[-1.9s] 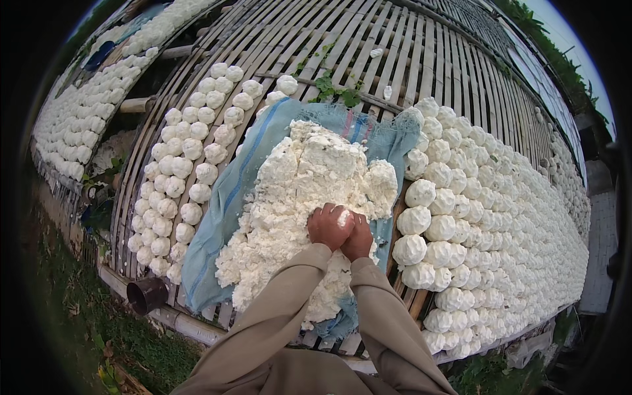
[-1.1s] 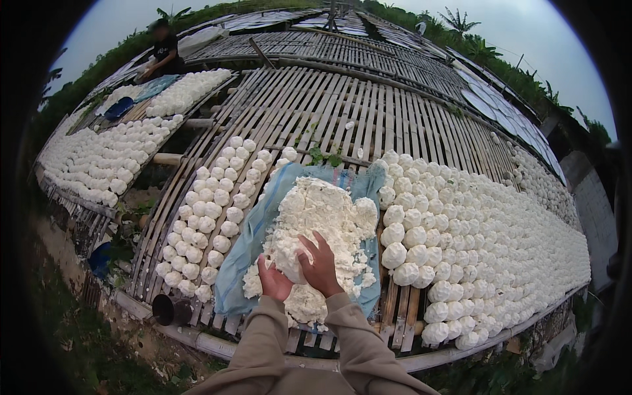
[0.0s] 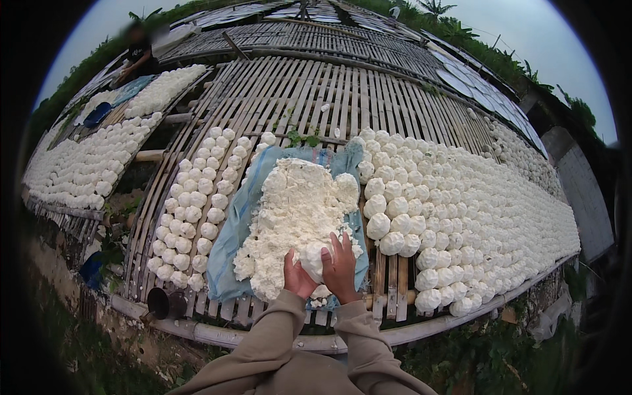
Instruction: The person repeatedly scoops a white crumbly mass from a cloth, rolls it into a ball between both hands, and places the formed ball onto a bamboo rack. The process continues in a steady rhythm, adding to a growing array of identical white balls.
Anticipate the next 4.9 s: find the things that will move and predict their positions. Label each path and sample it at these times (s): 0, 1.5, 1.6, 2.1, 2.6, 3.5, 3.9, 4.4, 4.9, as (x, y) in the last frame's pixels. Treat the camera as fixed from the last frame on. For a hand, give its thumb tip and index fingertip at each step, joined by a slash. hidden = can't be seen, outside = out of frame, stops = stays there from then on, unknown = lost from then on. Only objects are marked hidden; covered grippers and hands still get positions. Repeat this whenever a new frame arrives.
white ridged ball: (315, 260) (390, 283) (403, 279) (412, 264) stops
white ridged ball: hidden hidden hidden hidden (311, 270) (280, 242) (290, 264) (319, 273) (357, 287)
left hand: (290, 248)/(316, 244) (368, 262)/(380, 266) (374, 256)/(384, 260) (291, 272)/(283, 265) (316, 267)/(306, 257) (265, 232)/(288, 232) (273, 250)/(295, 251) (296, 257)/(320, 257) (347, 269)/(359, 277)
right hand: (325, 250)/(334, 238) (379, 283)/(392, 275) (399, 278)/(413, 273) (372, 269)/(394, 253) (303, 279)/(308, 258) (285, 227)/(294, 217) (305, 242)/(315, 230) (336, 254)/(347, 245) (353, 282)/(371, 272)

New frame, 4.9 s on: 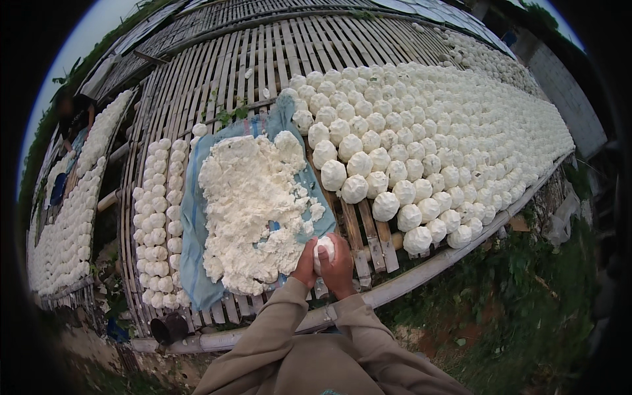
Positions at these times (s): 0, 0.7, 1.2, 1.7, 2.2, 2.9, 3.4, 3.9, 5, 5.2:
white ridged ball: (324, 253) (364, 210) stops
white ridged ball: hidden hidden (227, 195) (257, 232) (231, 240) (250, 251) (258, 257) (267, 255) (339, 255) (374, 253)
left hand: (309, 236)/(328, 238) (244, 238)/(248, 236) (216, 183)/(222, 188) (239, 227)/(242, 221) (201, 235)/(224, 221) (229, 247)/(246, 236) (225, 251)/(256, 237) (237, 248)/(262, 233) (321, 235)/(343, 234) (336, 229)/(350, 229)
right hand: (315, 251)/(333, 232) (338, 203)/(361, 181) (218, 201)/(215, 179) (246, 226)/(250, 215) (219, 225)/(221, 212) (237, 237)/(239, 230) (249, 200)/(257, 189) (259, 236)/(270, 219) (334, 251)/(351, 232) (371, 251)/(388, 238)

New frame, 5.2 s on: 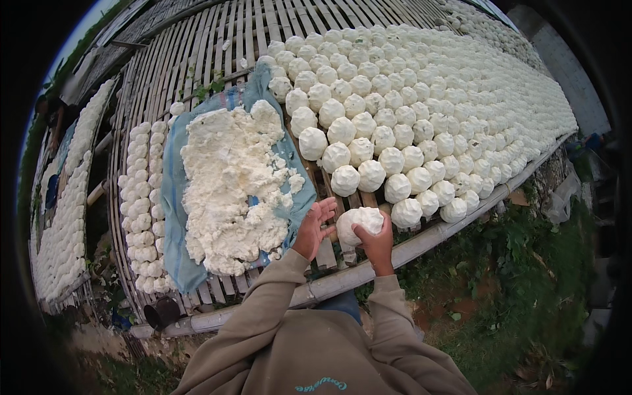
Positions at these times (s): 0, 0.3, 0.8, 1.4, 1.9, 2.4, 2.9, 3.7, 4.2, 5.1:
white ridged ball: (359, 226) (378, 199) (355, 191) stops
blue woven cloth: (235, 186) (235, 186) (235, 186) (239, 190) (230, 180) (219, 174) (214, 184) (220, 170) stops
white crumbly mass: (233, 186) (233, 186) (233, 186) (242, 189) (232, 180) (221, 165) (215, 167) (223, 140) (217, 140) (217, 140)
small white crumbs: hidden hidden hidden hidden hidden (209, 247) (209, 247) (209, 247) (209, 247) (237, 234)
left hand: (312, 203)/(331, 202) (261, 225)/(271, 222) (249, 235)/(241, 222) (207, 267)/(228, 265) (209, 255)/(216, 250) (182, 222)/(190, 222) (181, 235)/(190, 233) (193, 182)/(196, 186) (227, 238)/(222, 228) (243, 239)/(242, 229)
right hand: (353, 226)/(373, 211) (369, 199)/(394, 190) (307, 218)/(309, 203) (291, 249)/(306, 244) (284, 203)/(283, 205) (297, 183)/(294, 181) (306, 200)/(304, 199) (256, 150)/(264, 157) (260, 243)/(262, 232) (249, 241)/(243, 229)

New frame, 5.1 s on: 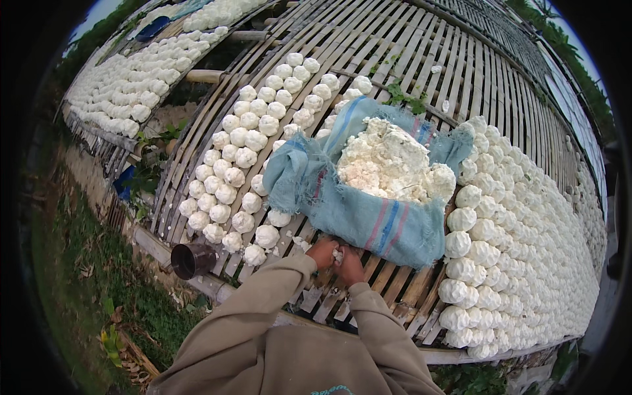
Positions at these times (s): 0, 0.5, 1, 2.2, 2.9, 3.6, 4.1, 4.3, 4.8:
white ridged ball: hidden hidden hidden (345, 247) (331, 236) (320, 248) (318, 241) (329, 249) (349, 286)
blue woven cloth: (367, 183) (369, 178) (363, 180) (358, 202) stops
white crumbly mass: (391, 164) (391, 164) (384, 171) (381, 190) stops
small white crumbs: (338, 256) (403, 245) hidden hidden hidden hidden hidden hidden hidden
left hand: (332, 257)/(337, 247) (354, 200)/(359, 180) (341, 237)/(343, 233) (346, 245)/(349, 238) (327, 225)/(327, 224) (314, 236)/(320, 232) (304, 215)/(334, 213) (307, 220)/(337, 215) (332, 256)/(363, 264)
right hand: (336, 263)/(339, 249) (414, 230)/(406, 228) (365, 235)/(379, 223) (335, 259)/(349, 239) (319, 245)/(338, 220) (305, 262)/(326, 242) (358, 225)/(369, 213) (340, 247)/(357, 230) (356, 282)/(364, 264)

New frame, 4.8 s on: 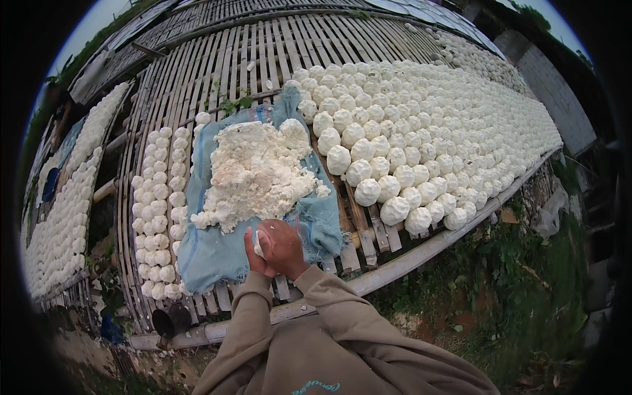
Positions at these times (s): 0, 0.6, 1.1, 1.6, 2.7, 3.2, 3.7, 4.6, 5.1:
white ridged ball: (263, 244) (299, 238) (331, 245) (400, 241) (403, 233) stops
white ridged ball: hidden hidden hidden hidden (241, 226) (237, 252) (218, 234) (250, 244) (284, 246)
left hand: (240, 235)/(269, 225) (272, 225)/(295, 219) (313, 232)/(334, 230) (353, 231)/(355, 230) (236, 221)/(235, 217) (233, 246)/(236, 246) (201, 233)/(217, 217) (234, 241)/(252, 228) (261, 235)/(285, 227)
right hand: (258, 233)/(258, 219) (313, 227)/(318, 208) (371, 218)/(379, 207) (395, 240)/(412, 234) (240, 230)/(238, 217) (235, 267)/(229, 240) (207, 216)/(208, 201) (249, 234)/(249, 222) (285, 230)/(293, 212)

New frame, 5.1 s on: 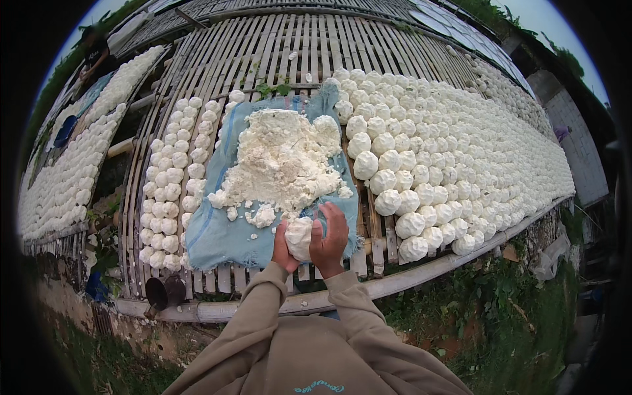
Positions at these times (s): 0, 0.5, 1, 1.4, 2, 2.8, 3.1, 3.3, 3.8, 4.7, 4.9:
white ridged ball: (301, 238) (330, 241) (382, 242) (391, 222) stops
white ridged ball: hidden hidden hidden hidden (257, 184) (235, 218) (221, 204) (229, 209) (235, 216) (262, 241) (269, 237)
left hand: (278, 223)/(303, 220) (305, 224)/(328, 223) (334, 222)/(342, 221) (285, 221)/(288, 220) (256, 178)/(257, 172) (228, 206)/(236, 205) (204, 193)/(226, 186) (206, 198)/(232, 191) (220, 198)/(246, 192) (242, 222)/(270, 221) (248, 223)/(277, 220)
right hand: (307, 223)/(317, 206) (347, 223)/(360, 210) (376, 241)/(393, 233) (372, 219)/(398, 207) (255, 189)/(260, 174) (231, 225)/(234, 200) (217, 185)/(230, 171) (223, 188)/(231, 178) (240, 188)/(249, 175) (260, 227)/(274, 207) (269, 228)/(287, 211)

